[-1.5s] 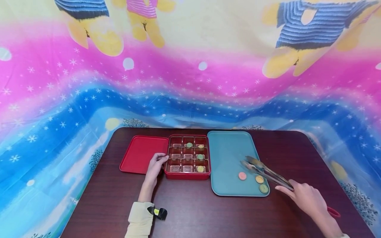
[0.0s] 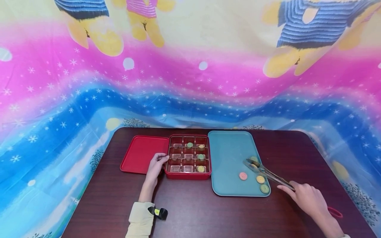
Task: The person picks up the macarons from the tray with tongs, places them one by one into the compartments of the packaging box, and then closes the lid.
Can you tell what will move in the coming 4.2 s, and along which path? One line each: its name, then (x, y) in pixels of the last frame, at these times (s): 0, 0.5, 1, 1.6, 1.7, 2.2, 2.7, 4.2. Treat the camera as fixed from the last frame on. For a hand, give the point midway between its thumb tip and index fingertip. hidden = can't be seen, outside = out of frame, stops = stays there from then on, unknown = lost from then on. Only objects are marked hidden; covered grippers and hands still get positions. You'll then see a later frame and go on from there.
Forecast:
metal tongs with red handle: (280, 180) (281, 180) (279, 176) (273, 169) (272, 167) (259, 160) (246, 156) (212, 157)
yellow macaron: (253, 166) (255, 163) (254, 160) hidden hidden hidden (225, 143) hidden
right hand: (289, 192) (289, 190) (287, 187) (281, 180) (280, 178) (269, 172) (255, 167) (222, 166)

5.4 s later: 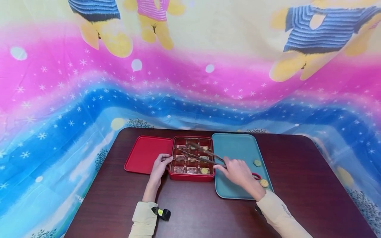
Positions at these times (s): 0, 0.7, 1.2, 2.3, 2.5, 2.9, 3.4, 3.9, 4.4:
metal tongs with red handle: (213, 159) (240, 155) (252, 160) (277, 172) (277, 173) (279, 176) (280, 178) stops
right hand: (223, 168) (246, 163) (261, 169) (288, 185) (288, 185) (290, 188) (290, 190) stops

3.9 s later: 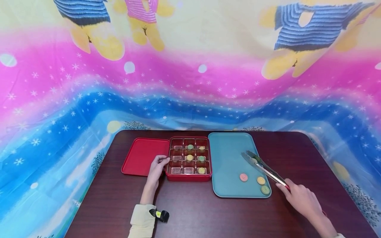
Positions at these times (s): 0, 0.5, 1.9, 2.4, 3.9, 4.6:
metal tongs with red handle: (274, 176) (275, 176) (273, 173) (263, 169) (227, 167) (215, 174)
right hand: (285, 189) (286, 189) (282, 185) (272, 180) (238, 178) (226, 184)

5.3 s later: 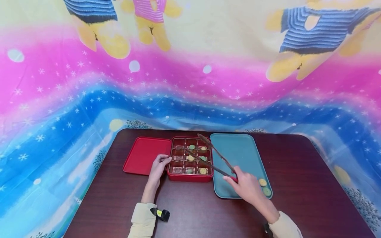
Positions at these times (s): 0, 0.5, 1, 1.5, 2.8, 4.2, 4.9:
metal tongs with red handle: (221, 165) (245, 164) (254, 166) (263, 169) (291, 185) stops
right hand: (230, 179) (253, 177) (264, 178) (271, 178) (299, 188) (295, 190) (296, 190)

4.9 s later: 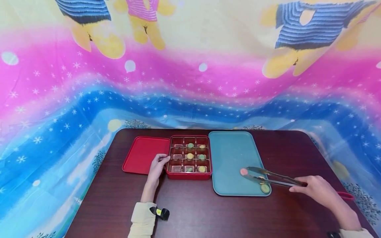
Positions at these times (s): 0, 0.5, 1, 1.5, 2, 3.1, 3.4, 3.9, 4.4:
metal tongs with red handle: (287, 182) (290, 184) (290, 182) (289, 182) (292, 184) (296, 189) (292, 184) (290, 180) (289, 177)
yellow macaron: (261, 178) (262, 177) (262, 174) (262, 173) (261, 174) (260, 173) (260, 170) (258, 166) (258, 166)
right hand: (294, 186) (297, 190) (297, 188) (297, 187) (300, 188) (302, 192) (300, 188) (299, 185) (298, 183)

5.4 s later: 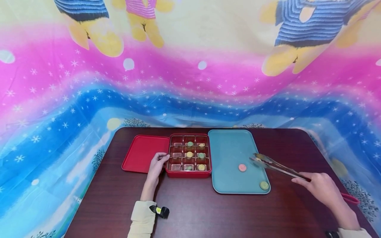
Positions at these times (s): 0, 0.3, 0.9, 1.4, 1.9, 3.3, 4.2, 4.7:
metal tongs with red handle: (291, 173) (289, 169) (283, 165) (276, 159) (269, 155) (241, 148) (217, 145) (207, 142)
yellow macaron: (258, 159) (257, 155) (252, 149) (246, 144) (239, 141) (212, 135) (190, 135) (182, 134)
right hand: (297, 178) (295, 175) (288, 169) (282, 164) (274, 162) (245, 153) (219, 148) (210, 145)

